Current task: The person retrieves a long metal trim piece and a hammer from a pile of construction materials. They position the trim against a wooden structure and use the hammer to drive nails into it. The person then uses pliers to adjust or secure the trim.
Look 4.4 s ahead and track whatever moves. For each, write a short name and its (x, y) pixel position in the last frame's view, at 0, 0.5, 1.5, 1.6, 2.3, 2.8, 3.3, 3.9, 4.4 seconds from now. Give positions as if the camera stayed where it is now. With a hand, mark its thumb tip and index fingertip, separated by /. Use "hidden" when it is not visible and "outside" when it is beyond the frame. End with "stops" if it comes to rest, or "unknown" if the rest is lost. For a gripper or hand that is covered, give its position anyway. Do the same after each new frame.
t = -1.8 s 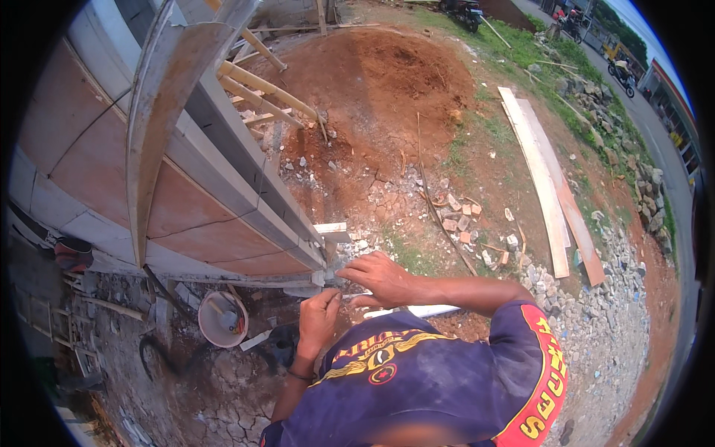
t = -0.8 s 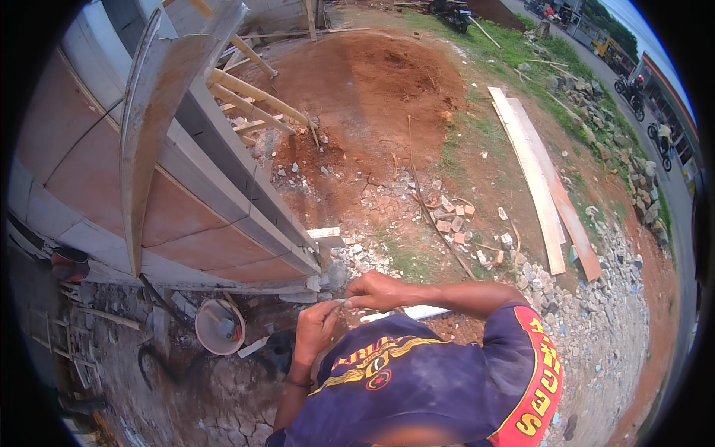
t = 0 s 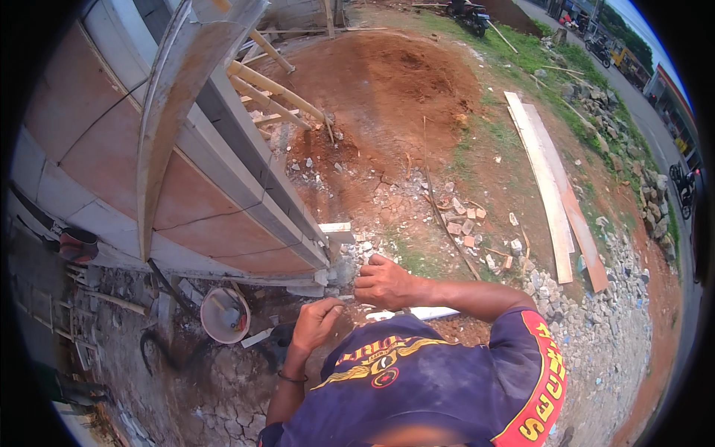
thin metal tie wire: (346, 297) (337, 289) (343, 300) (343, 300) (347, 297) (350, 301) (331, 285) (336, 276) (337, 293)
left hand: (339, 308)/(339, 305) (327, 300)/(327, 300) (324, 325)/(329, 319) (325, 325)/(330, 319) (329, 321)/(332, 317) (327, 328)/(338, 328) (312, 299)/(306, 301) (324, 296)/(319, 296) (325, 301)/(321, 300)
right hand: (365, 301)/(367, 296) (361, 293)/(357, 289) (371, 284)/(374, 281) (371, 284)/(374, 281) (373, 279)/(377, 276) (372, 279)/(374, 276) (362, 274)/(365, 271) (364, 262)/(357, 256) (370, 302)/(367, 294)

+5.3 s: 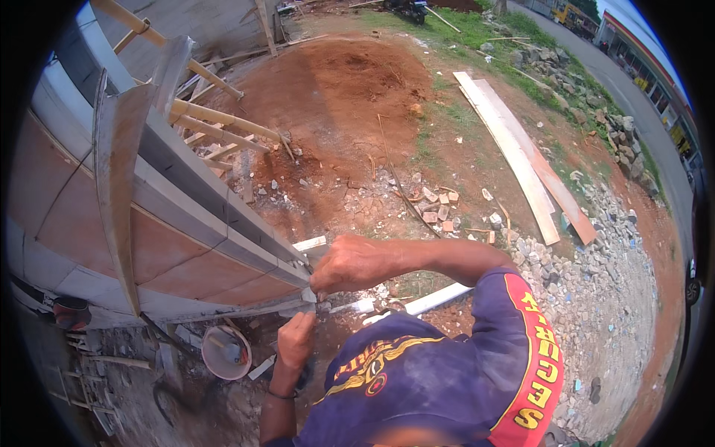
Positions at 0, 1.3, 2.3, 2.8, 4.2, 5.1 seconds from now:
thin metal tie wire: (315, 302) (324, 290) (323, 292) (375, 212) (395, 227) (382, 153)
left hand: (311, 320)/(309, 319) (305, 325)/(306, 331) (254, 329)/(255, 325) (285, 335)/(282, 337) (192, 331)/(193, 332) (164, 342)/(160, 332)
right hand: (329, 292)/(329, 284) (358, 259)/(347, 254) (365, 285)/(365, 281) (395, 229)/(400, 227) (411, 245)/(413, 243) (388, 144)/(386, 139)

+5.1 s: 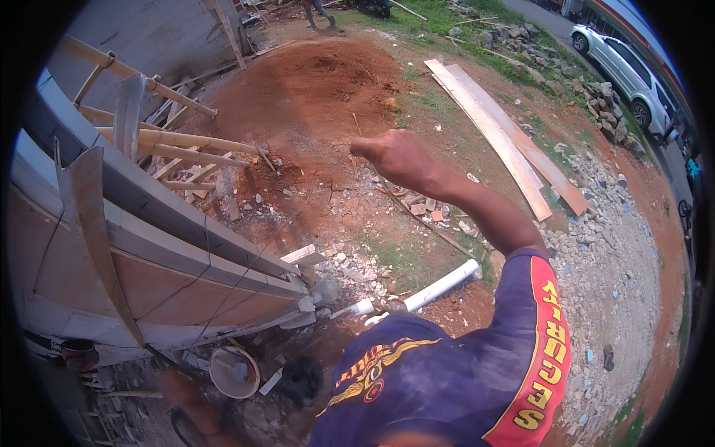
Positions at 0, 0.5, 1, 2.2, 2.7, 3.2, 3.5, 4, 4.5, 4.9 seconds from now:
thin metal tie wire: (351, 159) (250, 114) (168, 87) (182, 156) (181, 162) (169, 224) (160, 237) (166, 186) (169, 110) (128, 126)
right hand: (354, 150)/(352, 145) outside (199, 92)/(196, 92) (188, 156)/(189, 148) (197, 175)/(189, 167) (154, 206)/(161, 197) (130, 207)/(134, 217) (133, 160)/(137, 177) (188, 103)/(176, 117) (170, 127)/(163, 141)

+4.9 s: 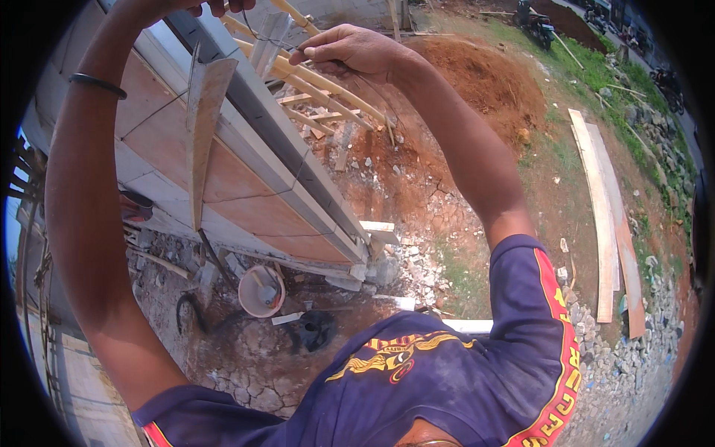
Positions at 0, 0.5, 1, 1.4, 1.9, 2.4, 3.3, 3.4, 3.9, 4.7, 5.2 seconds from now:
thin metal tie wire: (268, 42) (243, 78) (254, 91) (261, 107) (228, 119) (235, 122) (215, 139) (215, 139) (205, 154) (198, 152) (215, 139)
left hand: outside/(238, 10) (194, 55)/(199, 60) (205, 63)/(209, 66) (216, 50)/(213, 58) (198, 70)/(205, 67) (190, 89)/(199, 86) (190, 116)/(189, 108) (195, 116)/(192, 109) (213, 124)/(201, 118) (214, 127)/(208, 114) (201, 130)/(202, 117)
right hand: (306, 57)/(296, 66) (253, 89)/(246, 101) (268, 100)/(263, 109) (267, 119)/(259, 130) (228, 151)/(224, 156) (239, 147)/(241, 148) (220, 165)/(225, 162) (220, 165)/(226, 161) (207, 176)/(217, 184) (194, 148)/(214, 167) (227, 146)/(228, 139)

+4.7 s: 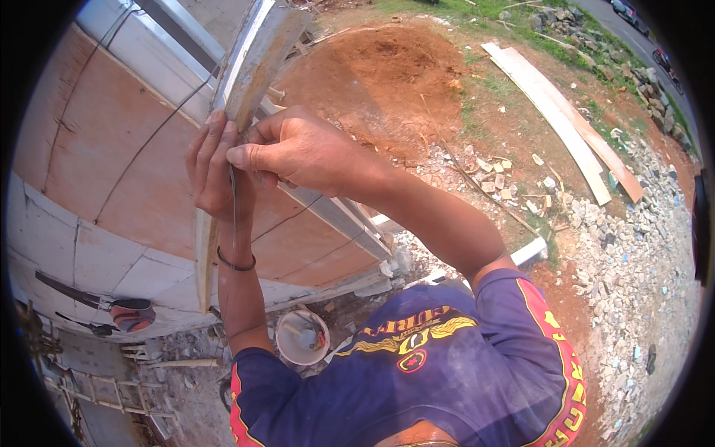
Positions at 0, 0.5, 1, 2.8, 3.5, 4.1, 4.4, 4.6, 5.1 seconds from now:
thin metal tie wire: (232, 168) (241, 154) (247, 157) (192, 158) (216, 121) (251, 185) (247, 169) stops
left hand: (239, 136)/(232, 120) (227, 141)/(229, 122) (216, 180)/(218, 138) (167, 200)/(152, 177) (216, 195)/(183, 162) (227, 169)/(224, 150) (229, 161)/(223, 141) (229, 158)/(222, 138) (237, 169)/(223, 152)
right hand: (234, 157)/(264, 176) (253, 163)/(251, 155) (267, 179)/(267, 177) (251, 70)/(220, 74) (276, 139)/(271, 118) (255, 194)/(252, 174) (245, 179)/(244, 166) (245, 175)/(243, 161) (249, 185)/(245, 169)

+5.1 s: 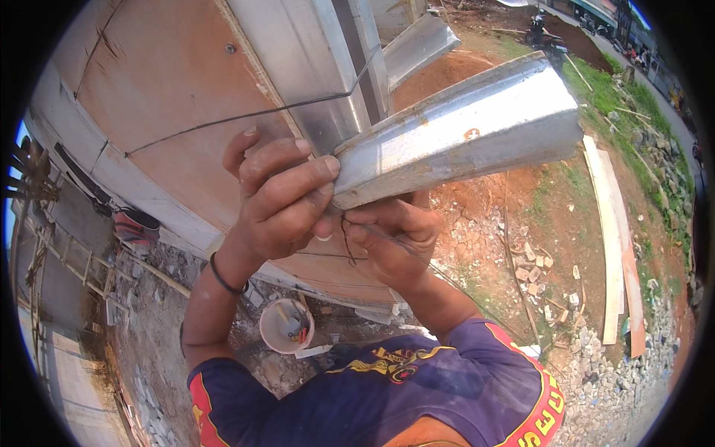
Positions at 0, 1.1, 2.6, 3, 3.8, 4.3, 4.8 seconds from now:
thin metal tie wire: (343, 218) hidden hidden hidden (349, 202) stops
dark long-handled pliers: hidden hidden (414, 334) (402, 328) (394, 270) (387, 277) (370, 326)
left hand: (341, 225)/(331, 189) (371, 424)/(368, 423) (359, 351)/(357, 347) (382, 343)/(389, 314) (405, 289)/(429, 238) (403, 268)/(415, 268) (353, 319)/(412, 295)
right hand: (340, 238)/(347, 220) (381, 353)/(382, 349) (430, 356)/(429, 351) (403, 369)/(399, 353) (399, 339)/(411, 311) (392, 340)/(411, 323) (418, 354)/(362, 363)

